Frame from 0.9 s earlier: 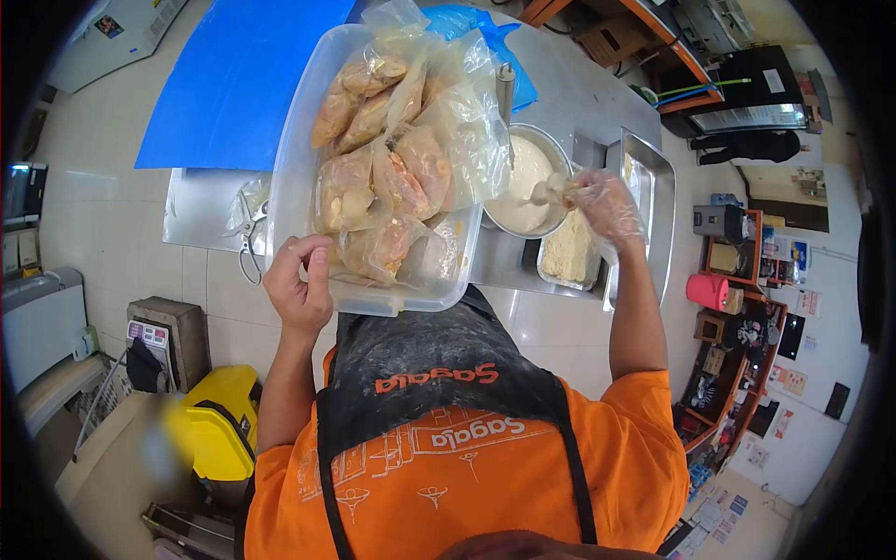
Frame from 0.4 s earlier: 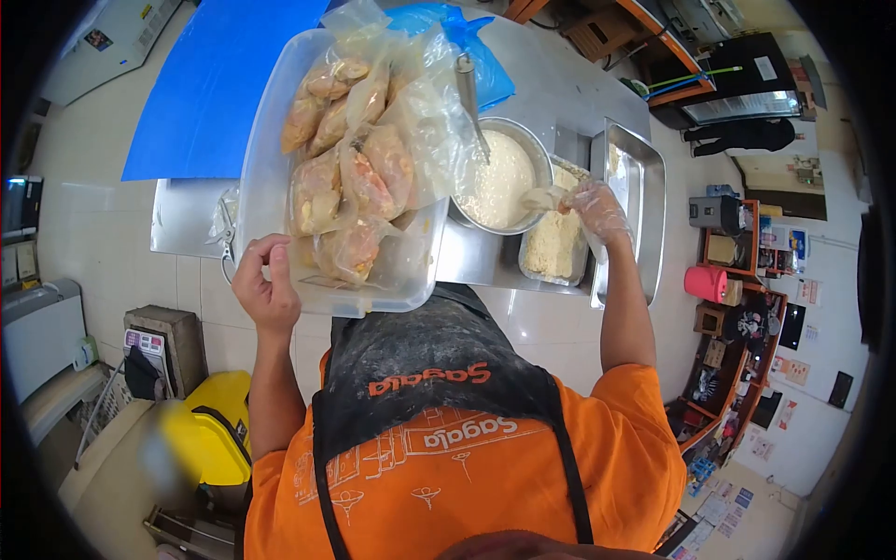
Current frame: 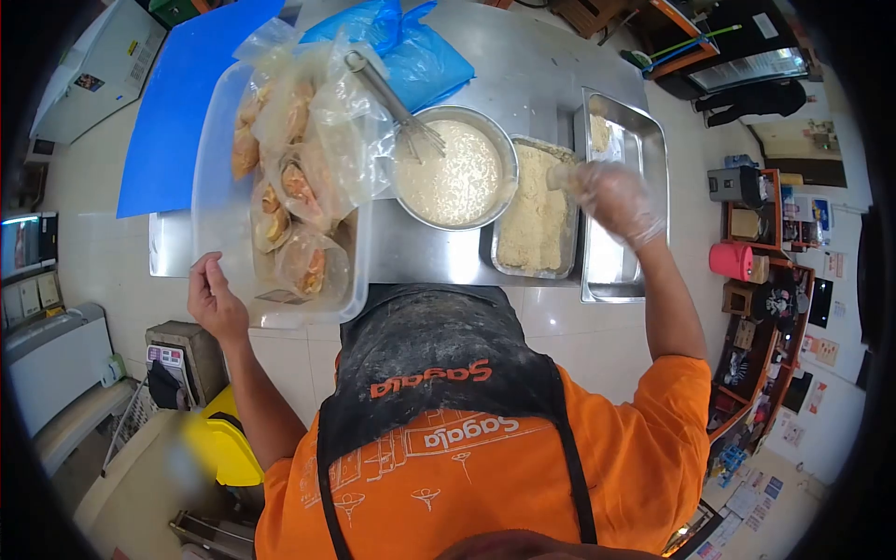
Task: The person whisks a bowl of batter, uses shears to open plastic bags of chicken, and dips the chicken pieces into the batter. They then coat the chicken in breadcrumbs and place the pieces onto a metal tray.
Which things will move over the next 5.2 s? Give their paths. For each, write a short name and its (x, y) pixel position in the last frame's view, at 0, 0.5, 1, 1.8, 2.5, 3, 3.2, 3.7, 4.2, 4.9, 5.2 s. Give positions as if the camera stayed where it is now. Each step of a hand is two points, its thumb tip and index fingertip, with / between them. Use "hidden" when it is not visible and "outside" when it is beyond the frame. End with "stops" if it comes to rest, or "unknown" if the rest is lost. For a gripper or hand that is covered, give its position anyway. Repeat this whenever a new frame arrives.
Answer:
batter-coated chicken piece: (564, 178) (532, 209) (539, 211) (539, 203) (535, 199) (534, 210) (535, 212) (546, 208) (623, 179) (593, 152) (595, 151)
right hand: (580, 187)/(582, 184) (532, 238)/(555, 226) (556, 211)/(560, 195) (551, 209)/(540, 188) (515, 194)/(532, 167) (540, 210)/(539, 184) (532, 208)/(533, 185) (555, 218)/(555, 196) (634, 186)/(637, 170) (593, 165)/(594, 162) (633, 151)/(643, 153)

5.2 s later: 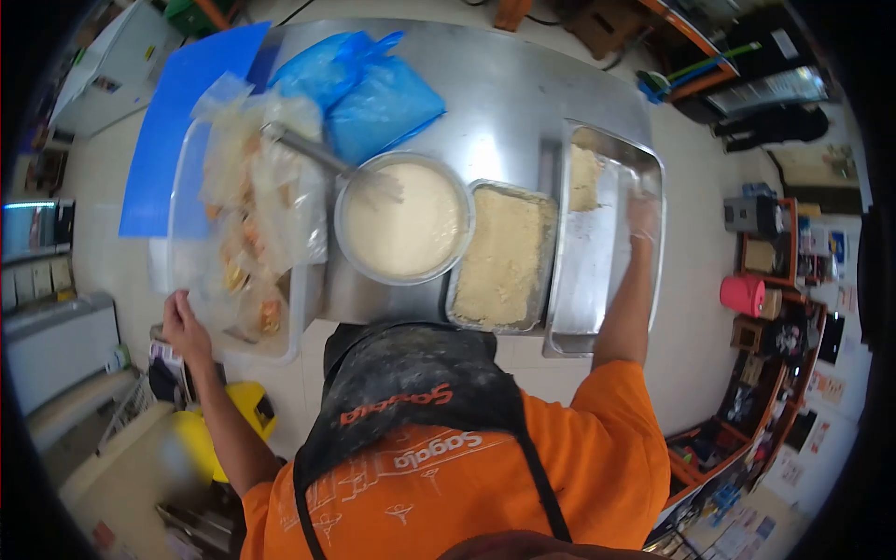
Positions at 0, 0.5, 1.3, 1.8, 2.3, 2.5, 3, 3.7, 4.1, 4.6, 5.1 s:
left hand: (179, 295)/(186, 292) (169, 304)/(180, 299) (174, 325)/(178, 321) (175, 325)/(178, 321) (175, 324)/(182, 320) (172, 325)/(180, 321) (174, 323)/(178, 321) (172, 323)/(179, 320) (172, 323)/(176, 320) stops
right hand: (626, 189)/(638, 191) (438, 211)/(445, 197) (240, 238)/(248, 231) (241, 250)/(255, 240) (277, 309)/(277, 304) (271, 308)/(276, 306) (271, 311)/(278, 308) (244, 259)/(255, 250) (230, 255)/(233, 252) (247, 239)/(237, 224) (234, 250)/(227, 237)

